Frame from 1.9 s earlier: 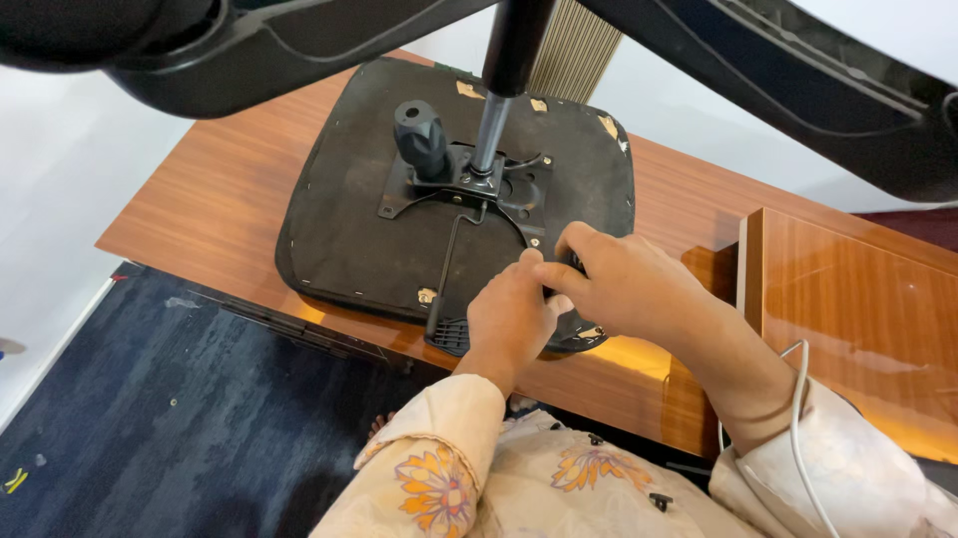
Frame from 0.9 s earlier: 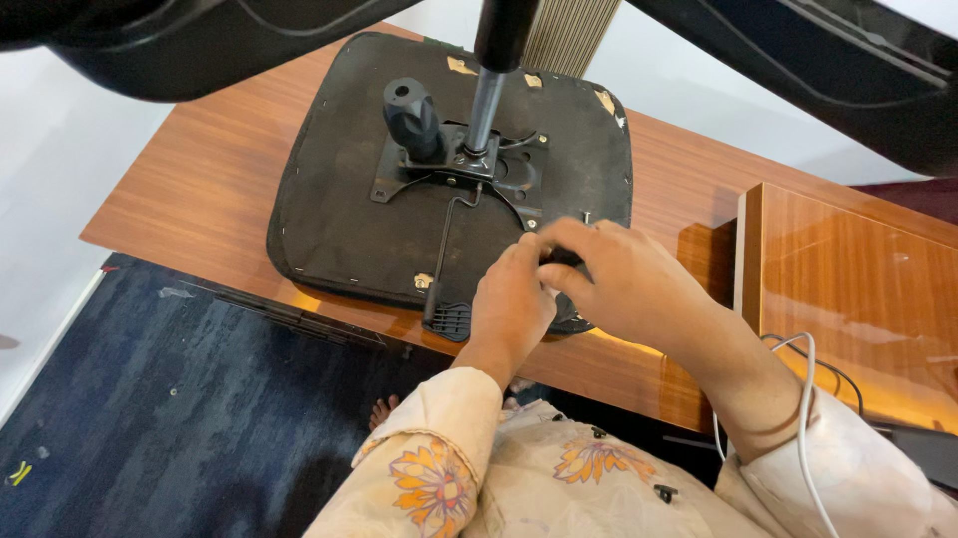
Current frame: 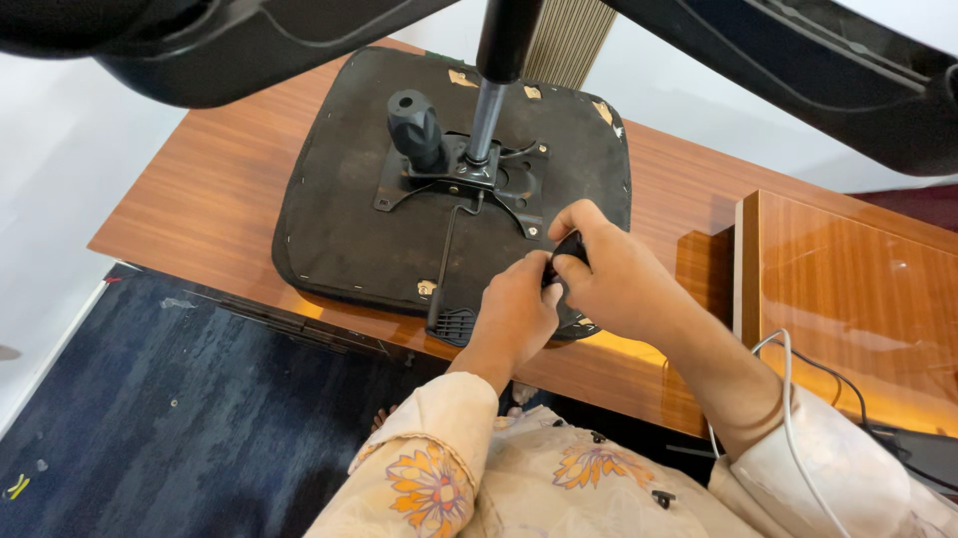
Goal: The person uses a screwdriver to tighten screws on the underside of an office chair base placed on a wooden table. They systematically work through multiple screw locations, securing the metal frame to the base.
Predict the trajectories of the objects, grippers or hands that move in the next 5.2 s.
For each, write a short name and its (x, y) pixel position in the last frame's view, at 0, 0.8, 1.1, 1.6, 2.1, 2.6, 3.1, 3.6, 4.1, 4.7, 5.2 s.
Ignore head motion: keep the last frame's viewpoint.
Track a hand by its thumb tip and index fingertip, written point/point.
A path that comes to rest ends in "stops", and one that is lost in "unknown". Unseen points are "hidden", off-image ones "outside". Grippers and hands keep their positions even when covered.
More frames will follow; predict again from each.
left hand: (562, 285)/(552, 264) (553, 275)/(530, 262) (563, 274)/(539, 252) (557, 286)/(532, 263) (554, 288)/(530, 268) (553, 276)/(532, 256) (552, 282)/(533, 259) (558, 286)/(546, 263) (555, 281)/(544, 256) (560, 285)/(536, 272) (556, 289)/(531, 277)
right hand: (554, 259)/(558, 236) (547, 260)/(545, 206) (543, 251)/(550, 199) (545, 249)/(545, 224) (547, 255)/(543, 233) (563, 242)/(559, 223) (560, 249)/(556, 220) (559, 258)/(558, 227) (566, 252)/(563, 225) (561, 254)/(561, 227) (550, 266)/(549, 239)

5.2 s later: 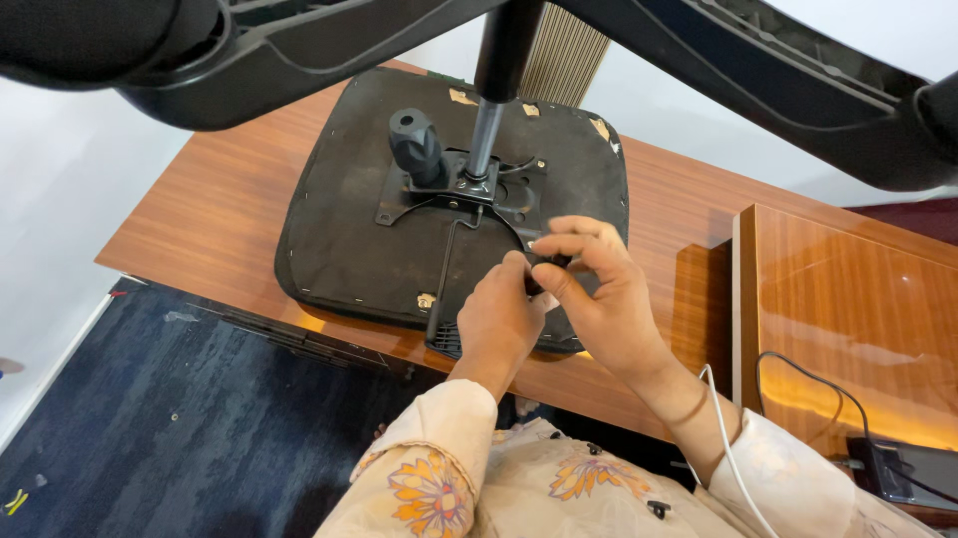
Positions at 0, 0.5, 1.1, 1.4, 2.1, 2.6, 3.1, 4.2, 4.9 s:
black-handled screwdriver: (540, 275) (546, 274) (549, 274) (546, 274) (543, 281) (544, 278) (551, 266) (543, 272) (561, 255)
left hand: (550, 296)/(525, 284) (555, 292)/(529, 277) (558, 294)/(537, 277) (546, 297)/(530, 278) (554, 300)/(525, 283) (556, 308)/(527, 289) (561, 295)/(536, 272) (555, 291)/(537, 274) (562, 288)/(549, 269)
right hand: (542, 274)/(541, 247) (554, 267)/(553, 244) (559, 267)/(556, 246) (556, 278)/(553, 251) (555, 277)/(555, 251) (553, 269)/(549, 249) (565, 255)/(566, 236) (547, 264)/(546, 244) (577, 253)/(572, 224)

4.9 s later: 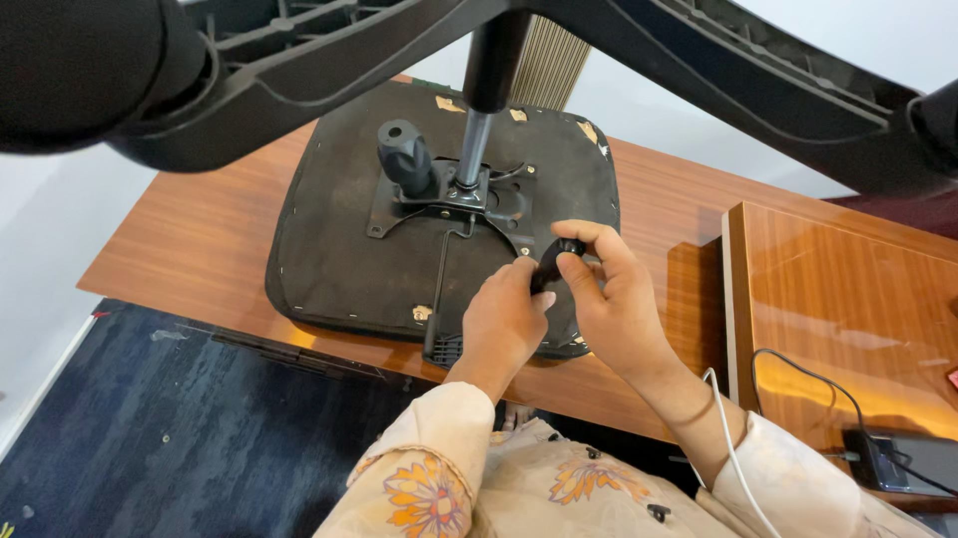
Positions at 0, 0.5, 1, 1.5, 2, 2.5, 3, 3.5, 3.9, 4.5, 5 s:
black-handled screwdriver: (548, 265) (544, 271) (549, 270) (543, 276) (542, 275) (537, 273) (542, 275) (550, 282) (549, 288) (560, 290) (551, 297)
left hand: (551, 297)/(537, 278) (561, 301)/(545, 281) (546, 298)/(540, 276) (549, 295)/(532, 282) (552, 303)/(529, 282) (543, 300)/(522, 281) (542, 302)/(530, 286) (556, 304)/(542, 292) (546, 315)/(532, 297) (536, 316)/(529, 311) (546, 316)/(528, 306)
right hand: (562, 263)/(557, 234) (552, 264)/(546, 237) (561, 272)/(558, 242) (551, 277)/(554, 247) (547, 272)/(548, 249) (557, 271)/(541, 244) (559, 275)/(547, 243) (556, 280)/(542, 250) (561, 288)/(556, 269) (557, 282)/(575, 253) (552, 306)/(548, 279)

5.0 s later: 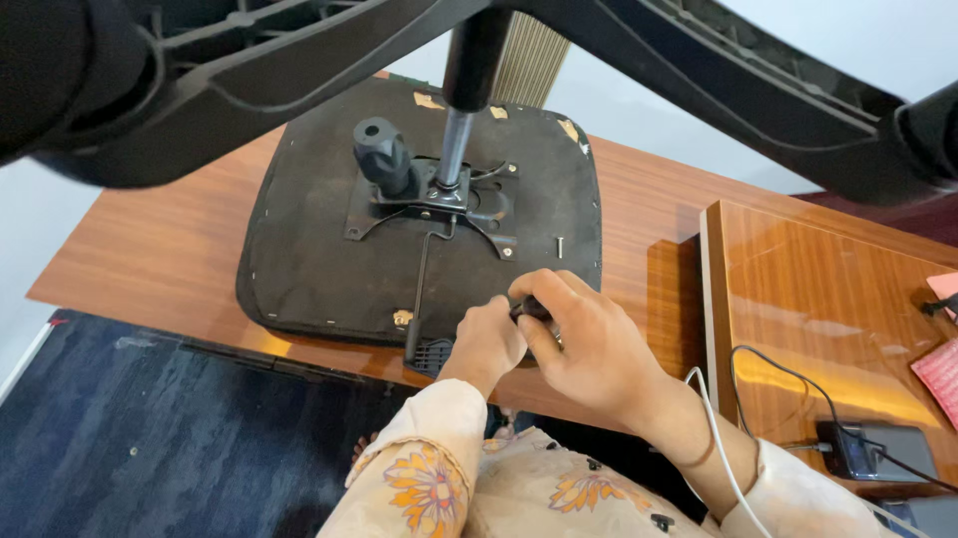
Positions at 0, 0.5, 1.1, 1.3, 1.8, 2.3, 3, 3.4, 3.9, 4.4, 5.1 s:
black-handled screwdriver: (527, 308) (542, 313) (541, 291) (551, 295) (570, 305) (576, 305) (577, 286) (574, 283) (569, 293) (560, 284) (568, 283)
left hand: (524, 324)/(506, 314) (510, 329)/(486, 316) (502, 331)/(496, 323) (497, 334)/(493, 318) (491, 327)/(488, 316) (490, 312)/(485, 314) (483, 303)/(486, 302) (487, 301)/(488, 297) (487, 302)/(491, 302) (487, 317)/(486, 310) (488, 313)/(491, 311)
right hand: (525, 323)/(520, 296) (544, 325)/(538, 302) (543, 297)/(545, 265) (557, 295)/(563, 263) (584, 307)/(598, 270) (594, 301)/(612, 269) (601, 289)/(625, 259) (594, 289)/(620, 263) (582, 298)/(601, 262) (574, 288)/(577, 252) (584, 288)/(583, 256)

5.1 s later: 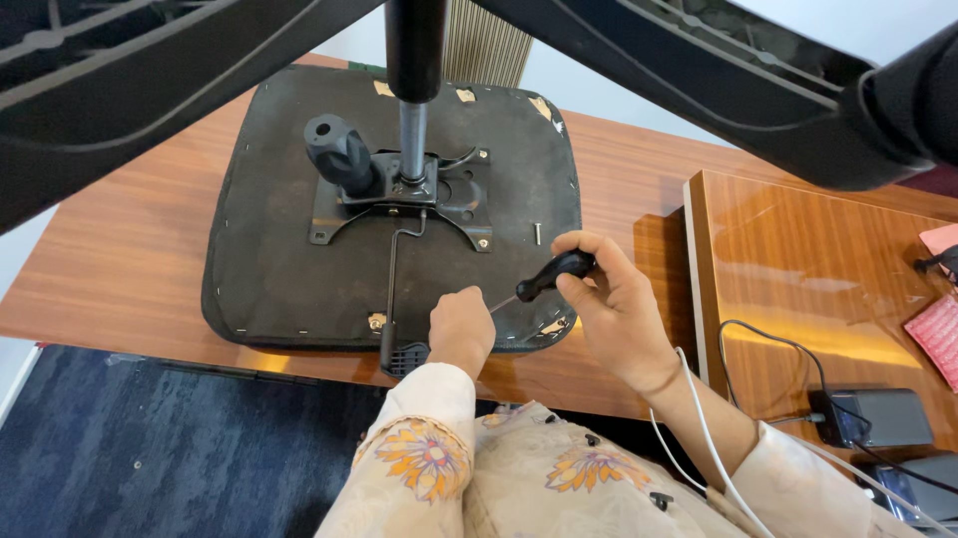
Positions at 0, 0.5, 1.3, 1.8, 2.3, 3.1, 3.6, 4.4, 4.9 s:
black-handled screwdriver: (543, 279) (538, 278) (573, 283) (598, 295) (589, 298) (515, 375) (517, 391) (469, 297) (426, 304)
left hand: (473, 310)/(477, 307) (471, 313)/(476, 309) (475, 303)/(473, 299) (482, 288)/(483, 282) (490, 269)/(485, 244) (348, 352)/(348, 342) (377, 354)/(370, 341) (403, 363)/(387, 318) (401, 342)/(389, 306)
right hand: (560, 283)/(557, 250) (557, 281)/(554, 244) (595, 285)/(603, 245) (623, 292)/(635, 255) (622, 293)/(636, 264) (465, 345)/(468, 316) (461, 341)/(472, 350) (480, 266)/(502, 238) (426, 298)/(442, 270)

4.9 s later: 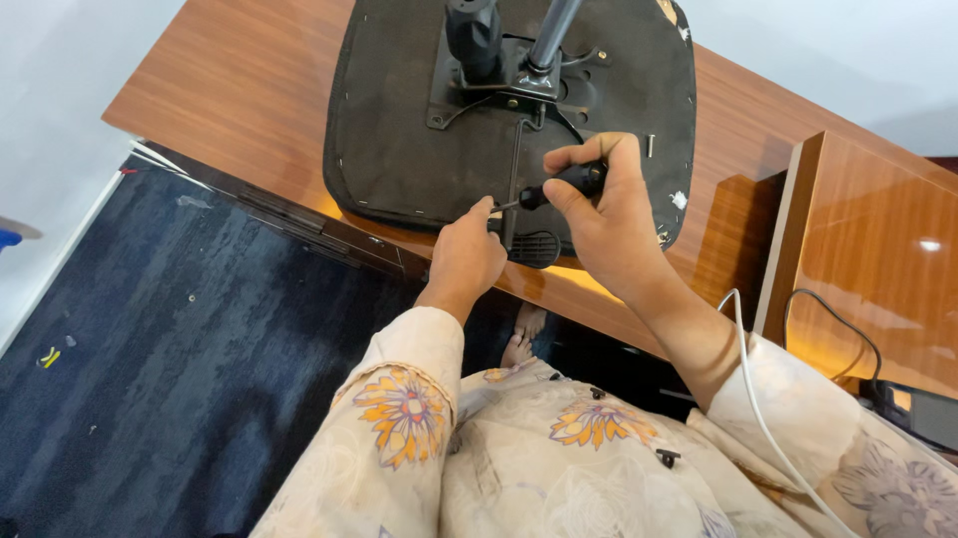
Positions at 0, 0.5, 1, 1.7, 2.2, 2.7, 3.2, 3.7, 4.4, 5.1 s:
black-handled screwdriver: (551, 190) (533, 182) (516, 183) (520, 187) (517, 190) (515, 196) (506, 199) (525, 172) stops
left hand: (491, 236)/(485, 200) (489, 239)/(489, 199) (486, 238)/(487, 207) (497, 231)/(491, 229) (492, 230)/(493, 226) (494, 233)/(491, 233) (512, 216)/(520, 180) (543, 200)/(526, 155) (543, 202)/(532, 164) (539, 206)/(514, 175)
right hand: (551, 184)/(580, 157) (524, 175)/(547, 151) (504, 176)/(527, 147) (507, 186)/(525, 161) (506, 199)/(527, 175) (520, 213)/(525, 189) (502, 176)/(530, 150) (524, 198)/(524, 160) (532, 204)/(520, 167) (527, 204)/(519, 168)

